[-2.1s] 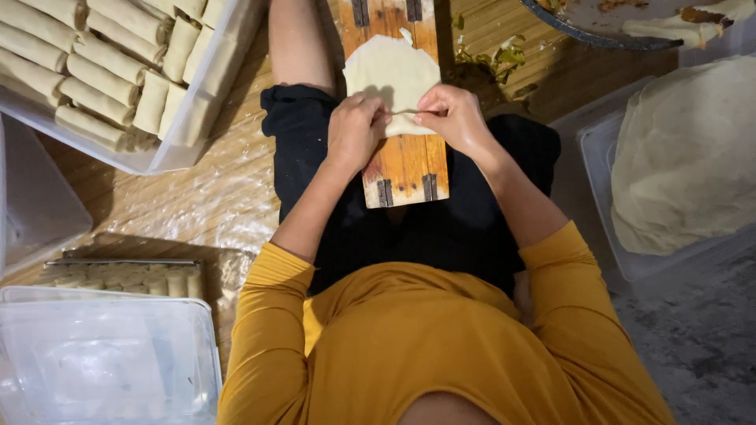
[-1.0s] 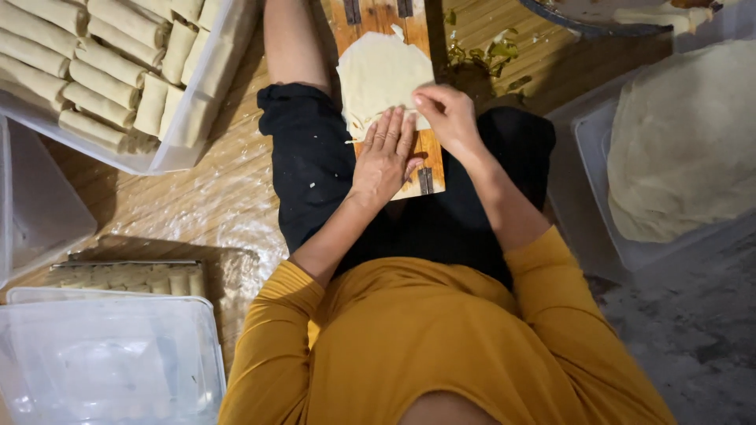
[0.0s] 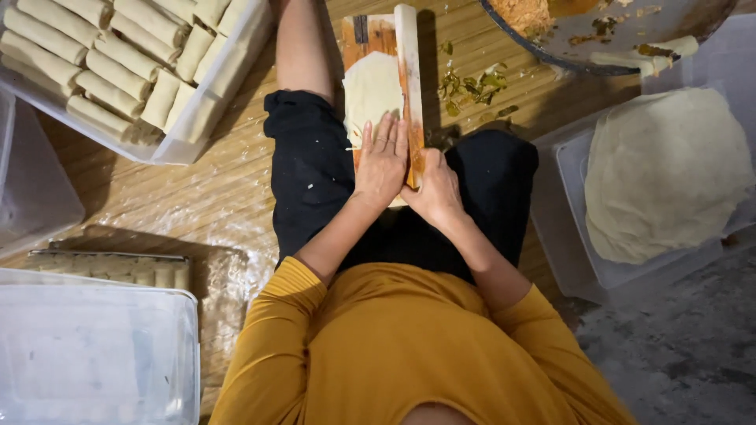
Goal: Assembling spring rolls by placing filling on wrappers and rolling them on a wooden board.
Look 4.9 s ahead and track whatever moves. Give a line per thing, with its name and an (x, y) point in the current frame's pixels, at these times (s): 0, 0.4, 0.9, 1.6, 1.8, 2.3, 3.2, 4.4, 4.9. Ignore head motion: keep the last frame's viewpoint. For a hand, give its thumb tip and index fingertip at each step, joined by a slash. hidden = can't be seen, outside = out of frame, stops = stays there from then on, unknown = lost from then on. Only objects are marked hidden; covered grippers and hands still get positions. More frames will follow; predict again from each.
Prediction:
pale spring roll wrapper: (374, 97) (379, 100) (372, 104) (369, 96) (373, 86) (376, 97) (375, 100) (394, 96) (393, 94)
left hand: (398, 151)/(403, 118) (400, 150)/(402, 126) (373, 150)/(337, 133) (354, 129)/(351, 130) (366, 130)/(363, 129) (385, 138)/(376, 128) (396, 140)/(379, 120) (386, 150)/(383, 129) (383, 128)/(376, 129)
right hand: (403, 189)/(423, 154) (425, 190)/(432, 161) (385, 151)/(383, 145) (366, 142)/(366, 139) (377, 129)/(375, 128) (367, 93)/(372, 70) (370, 67)/(372, 79) (407, 146)/(409, 130) (417, 122)/(418, 120)

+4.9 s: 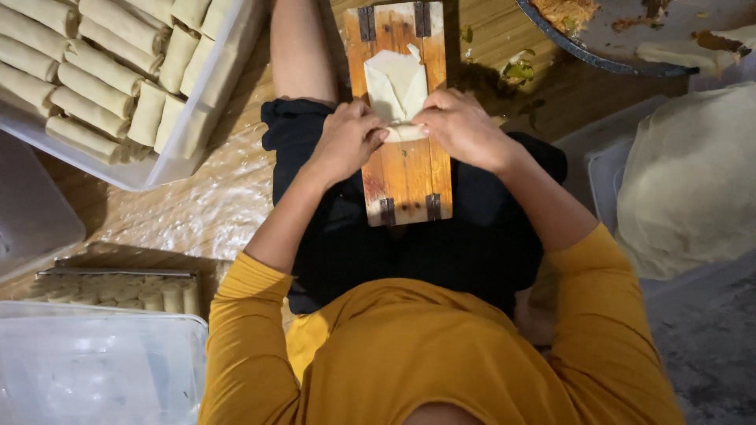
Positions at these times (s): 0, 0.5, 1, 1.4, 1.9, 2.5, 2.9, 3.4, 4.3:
pale spring roll wrapper: (397, 99) (399, 99) (399, 90) (400, 84) (399, 60) (393, 66) (392, 109) (386, 123) (124, 109)
left hand: (386, 136)/(379, 136) (391, 150)/(390, 118) (380, 93)/(371, 76) (382, 115)/(391, 81) (374, 40)/(371, 24) (380, 65)/(377, 44) (367, 87)/(356, 58) (380, 133)/(383, 89) (136, 116)/(120, 96)
right hand: (423, 127)/(424, 124) (420, 142)/(421, 116) (423, 91)/(417, 85) (422, 107)/(414, 80) (418, 37)/(419, 41) (412, 72)/(405, 53) (413, 101)/(435, 90) (388, 140)/(386, 102) (341, 202)/(332, 180)

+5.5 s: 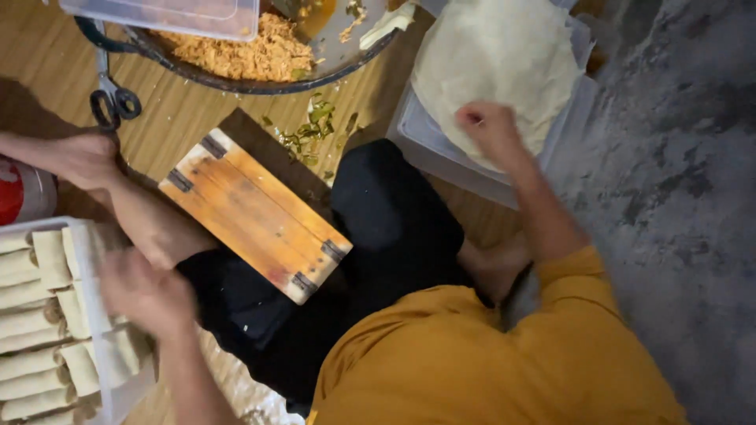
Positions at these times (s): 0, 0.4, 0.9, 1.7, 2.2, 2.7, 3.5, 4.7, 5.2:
pale spring roll wrapper: hidden hidden (533, 68) (526, 78) (522, 79) (521, 81) (539, 127) (276, 226) (269, 234)
left hand: (148, 262)/(142, 253) (435, 157)/(444, 129) (505, 78)/(493, 42) (489, 72)/(490, 52) (490, 68)/(496, 44) (497, 63)/(492, 60) (538, 153)/(549, 142) (262, 253)/(258, 247) (267, 247)/(247, 226)
right hand: (463, 123)/(460, 120) (512, 38)/(508, 33) (517, 42)/(515, 39) (513, 56)/(514, 40) (519, 52)/(518, 43) (510, 63)/(510, 41) (564, 145)/(564, 142) (294, 200)/(298, 201) (278, 202)/(270, 206)

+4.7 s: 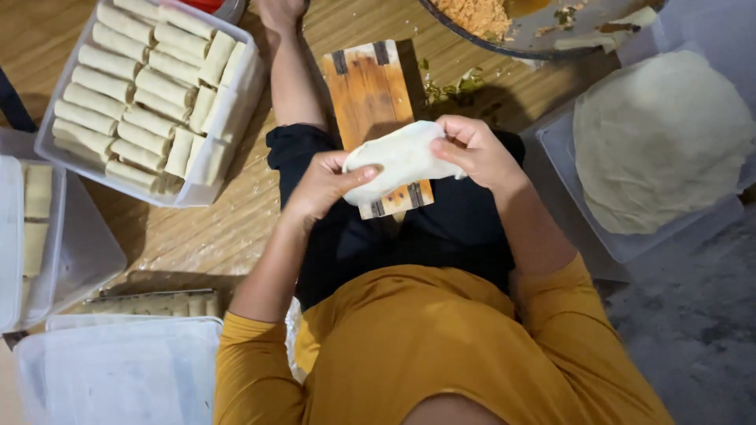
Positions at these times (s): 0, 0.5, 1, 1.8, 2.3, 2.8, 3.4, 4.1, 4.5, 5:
pale spring roll wrapper: (402, 159) (399, 162) (393, 169) (372, 89) (369, 108) (372, 122) (368, 118) (366, 125) stops
portion of orange shredded filling: hidden hidden hidden hidden hidden hidden outside (367, 147) stops
left hand: (376, 176)/(371, 169) (382, 173)/(387, 142) (377, 175)/(367, 169) (329, 96)/(337, 80) (354, 144)/(361, 128) (386, 177)/(368, 146) (381, 171)/(357, 142) (353, 164)/(349, 161) (366, 157)/(363, 153) (370, 163)/(365, 151)
right hand: (433, 145)/(434, 148) (425, 138)/(417, 137) (421, 180)/(416, 163) (416, 80)/(408, 71) (413, 122)/(403, 115) (463, 78)/(458, 86) outside (381, 149)/(360, 139) (378, 156)/(376, 148) (375, 158)/(372, 143)

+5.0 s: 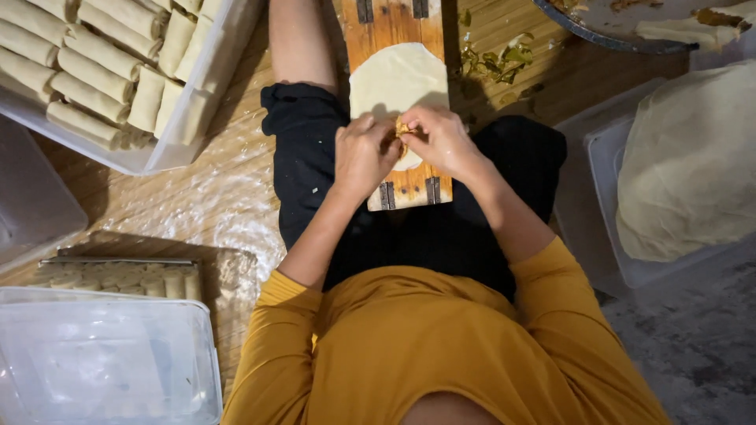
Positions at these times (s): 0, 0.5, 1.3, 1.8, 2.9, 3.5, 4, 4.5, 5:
left hand: (398, 144)/(394, 130) (388, 142)/(389, 140) (390, 136)/(387, 138) (384, 143)/(384, 133) (395, 154)/(401, 128) (417, 146)/(408, 113) (403, 162)/(403, 164) (397, 148)/(394, 134) (389, 126)/(382, 126)
right hand: (404, 140)/(403, 122) (418, 137)/(408, 126) (398, 134)/(398, 134) (423, 136)/(410, 124) (416, 142)/(413, 130) (429, 132)/(421, 128) (426, 147)/(424, 141) (420, 145)/(419, 143) (422, 125)/(421, 116)

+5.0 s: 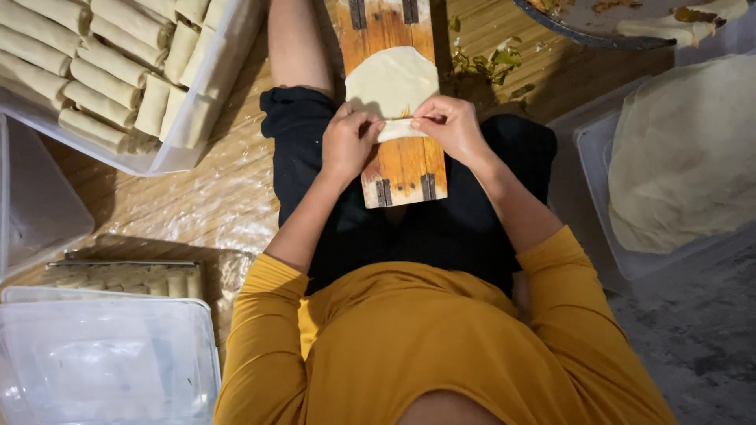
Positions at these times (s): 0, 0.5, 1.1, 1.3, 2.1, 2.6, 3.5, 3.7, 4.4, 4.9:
pale spring roll wrapper: (392, 93) (392, 91) (390, 91) (394, 90) (375, 97) (380, 97) (373, 93) (382, 93) (382, 91) (386, 86)
left hand: (383, 126)/(376, 127) (422, 169)/(413, 123) (428, 171)/(412, 125) (429, 165)/(419, 122) (398, 148)/(408, 117) (407, 151)/(391, 123) (359, 138)/(358, 136) (384, 132)/(377, 125) (386, 134)/(380, 122) (404, 134)/(387, 121)
right hand: (415, 125)/(414, 116) (415, 120)/(413, 106) (419, 110)/(407, 112) (443, 148)/(445, 131) (406, 182)/(424, 143) (442, 159)/(453, 124) (370, 124)/(368, 122) (360, 100)/(368, 75) (375, 95)/(375, 75) (403, 135)/(403, 115)

